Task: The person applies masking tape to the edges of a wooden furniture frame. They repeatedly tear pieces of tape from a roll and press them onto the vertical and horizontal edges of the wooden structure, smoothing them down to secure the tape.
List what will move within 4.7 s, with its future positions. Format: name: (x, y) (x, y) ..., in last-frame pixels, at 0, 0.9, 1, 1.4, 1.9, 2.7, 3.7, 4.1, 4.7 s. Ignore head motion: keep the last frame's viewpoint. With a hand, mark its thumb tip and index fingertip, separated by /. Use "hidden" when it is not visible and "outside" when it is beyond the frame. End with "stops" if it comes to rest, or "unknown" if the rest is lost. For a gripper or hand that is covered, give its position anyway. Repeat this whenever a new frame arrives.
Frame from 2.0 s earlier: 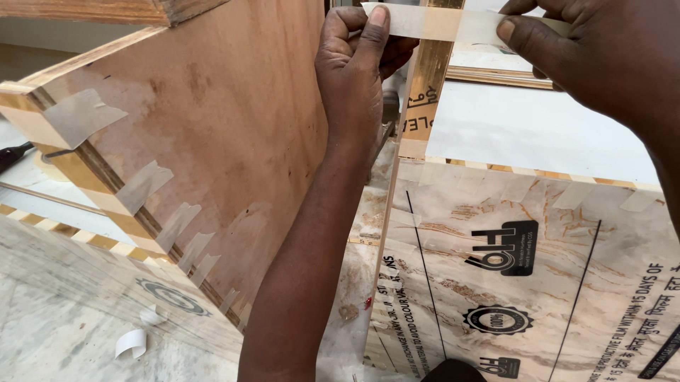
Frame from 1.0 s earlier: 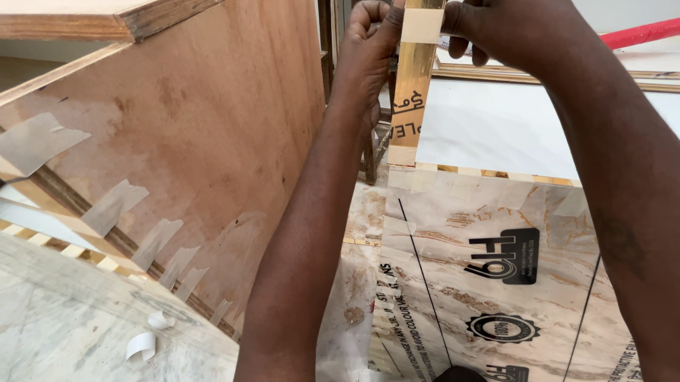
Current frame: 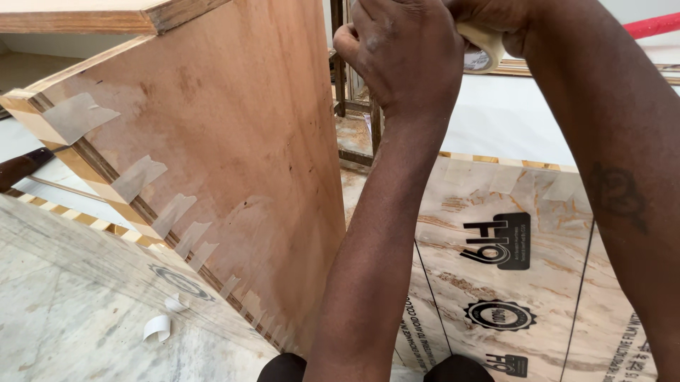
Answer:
roll of cream masking tape: (480, 49) (491, 64) (496, 52) (450, 64) (435, 69) (443, 65) (448, 75) (441, 77) (439, 79)
right hand: (444, 10)/(449, 21) (486, 7)/(492, 14) (494, 0)/(498, 5) (427, 80)/(456, 34) (432, 16)/outside (426, 40)/outside (423, 89)/(459, 40) (416, 98)/(444, 46) (406, 108)/(437, 48)

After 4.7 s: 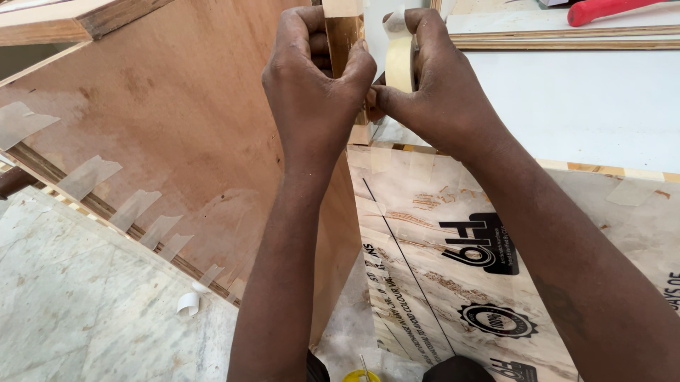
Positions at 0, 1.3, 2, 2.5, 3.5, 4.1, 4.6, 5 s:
roll of cream masking tape: (401, 59) (282, 141) (280, 25) (281, 33) hidden hidden hidden hidden
left hand: (356, 45)/(334, 21) (325, 204)/(306, 159) (334, 61)/(311, 64) (332, 61)/(321, 80) (319, 37)/(305, 31) (327, 36)/(313, 32) (339, 34)/(338, 23) (334, 36)/(331, 31)
right hand: (366, 94)/(397, 25) (377, 137)/(387, 104) (395, 30)/(395, 39) (389, 28)/(387, 40) (395, 29)/(386, 54) (344, 44)/(384, 59) (342, 32)/(379, 30) (349, 30)/(389, 31)

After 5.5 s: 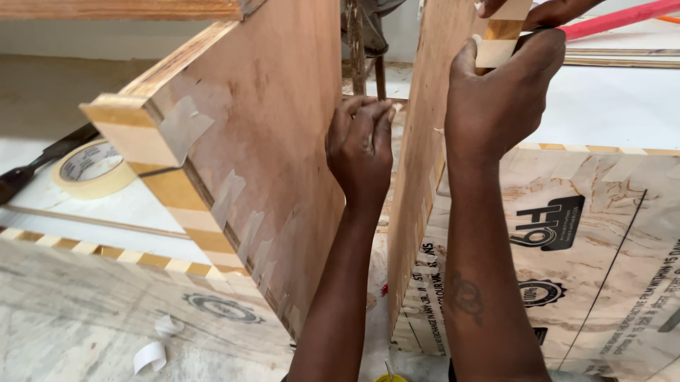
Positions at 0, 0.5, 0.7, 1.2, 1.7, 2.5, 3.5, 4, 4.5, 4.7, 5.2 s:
roll of cream masking tape: hidden (400, 210) (411, 223) (434, 228) (431, 246) (429, 217) (398, 246) (393, 259) (413, 120) (434, 91) (422, 127)
left hand: (390, 111)/(386, 106) (401, 192)/(399, 183) (408, 206)/(410, 198) (430, 223)/(434, 192) (454, 253)/(442, 194) (465, 243)/(467, 181) (407, 249)/(398, 213) (400, 262)/(389, 227) (432, 147)/(430, 118) (463, 116)/(458, 89) (441, 149)/(413, 86)
right hand: (469, 48)/(538, 34) (518, 52)/(506, 52) (513, 48)/(501, 54) (450, 212)/(448, 190) (439, 235)/(445, 230) (476, 202)/(474, 196) (490, 136)/(495, 93) (504, 120)/(499, 86) (516, 110)/(518, 81) (520, 116)/(518, 83) (526, 129)/(511, 115)

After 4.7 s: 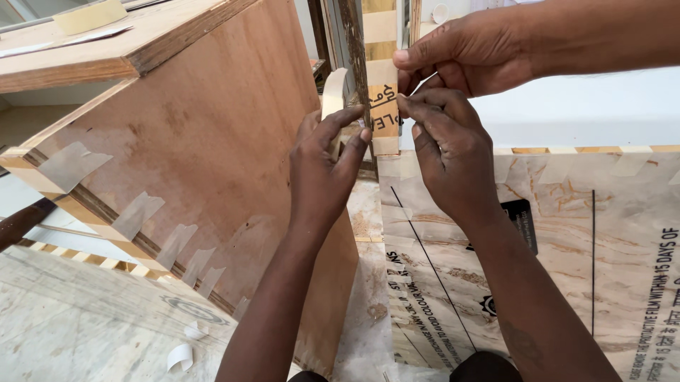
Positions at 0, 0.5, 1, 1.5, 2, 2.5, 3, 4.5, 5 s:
roll of cream masking tape: (335, 111) (309, 146) (330, 190) (316, 154) (304, 122) (312, 125) hidden (359, 125) (346, 147)
left hand: (365, 131)/(359, 107) (332, 163)/(293, 113) (360, 211)/(346, 140) (371, 136)/(353, 130) (363, 134)/(362, 140) (372, 134)/(369, 142) (352, 127)/(347, 121) (379, 94)/(376, 86) (377, 92)/(376, 86)
right hand: (417, 127)/(401, 98) (426, 138)/(406, 127) (385, 164)/(389, 160) (426, 103)/(425, 104) (409, 95)/(406, 97) (405, 93)/(403, 95) (408, 98)/(405, 97) (385, 95)/(425, 85) (394, 85)/(431, 74)

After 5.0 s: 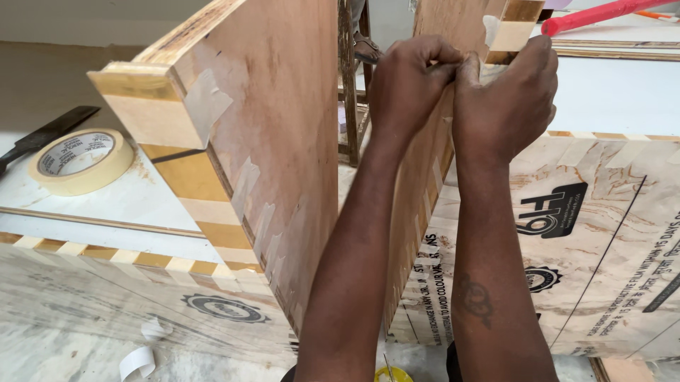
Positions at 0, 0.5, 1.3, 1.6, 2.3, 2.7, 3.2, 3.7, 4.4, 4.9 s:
roll of cream masking tape: (410, 122) (399, 146) (435, 123) (427, 150) (412, 207) (404, 236) (394, 263) (408, 297) (406, 275) (393, 299)
left hand: (454, 64)/(454, 57) (413, 129)/(408, 126) (417, 123)/(459, 27) (405, 110)/(458, 36) (431, 174)/(447, 100) (397, 202)/(374, 155) (397, 254)/(362, 208) (409, 290)/(380, 248) (397, 277)/(365, 230) (388, 298)/(360, 254)
right hand: (470, 59)/(524, 51) (482, 74)/(503, 76) (499, 74)/(506, 80) (496, 76)/(503, 82) (512, 78)/(513, 96) (550, 66)/(526, 70) (528, 118)/(504, 109) (536, 105)/(522, 63) (541, 51)/outside (521, 52)/outside

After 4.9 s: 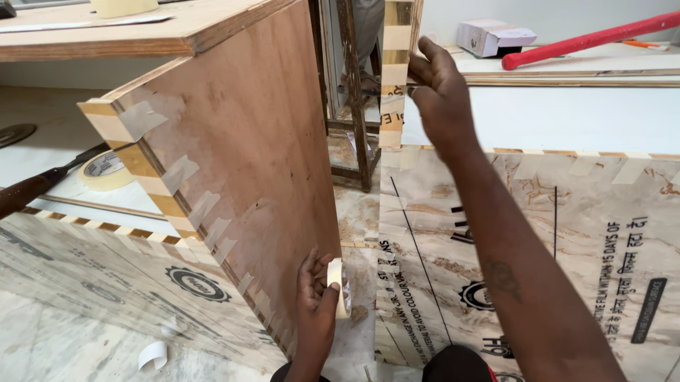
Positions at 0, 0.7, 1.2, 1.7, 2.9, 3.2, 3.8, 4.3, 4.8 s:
roll of cream masking tape: (339, 289) (405, 218) (540, 212) (587, 242) (552, 270) (575, 289) outside (679, 129) (621, 160)
left hand: (334, 287)/(315, 250) (399, 242)/(377, 190) (338, 83)/(336, 32) (355, 43)/outside (388, 127)/(384, 103) (353, 166)/(350, 172) (579, 171)/(580, 134) (565, 156)/(570, 126) (374, 145)/(355, 132)
right hand: (415, 88)/(423, 38) (409, 264)/(410, 241) (521, 254)/(529, 233) (575, 281)/(584, 262) (544, 302)/(547, 285) (561, 321)/(559, 300) (664, 306)/outside (642, 177)/(646, 179) (604, 173)/(603, 185)

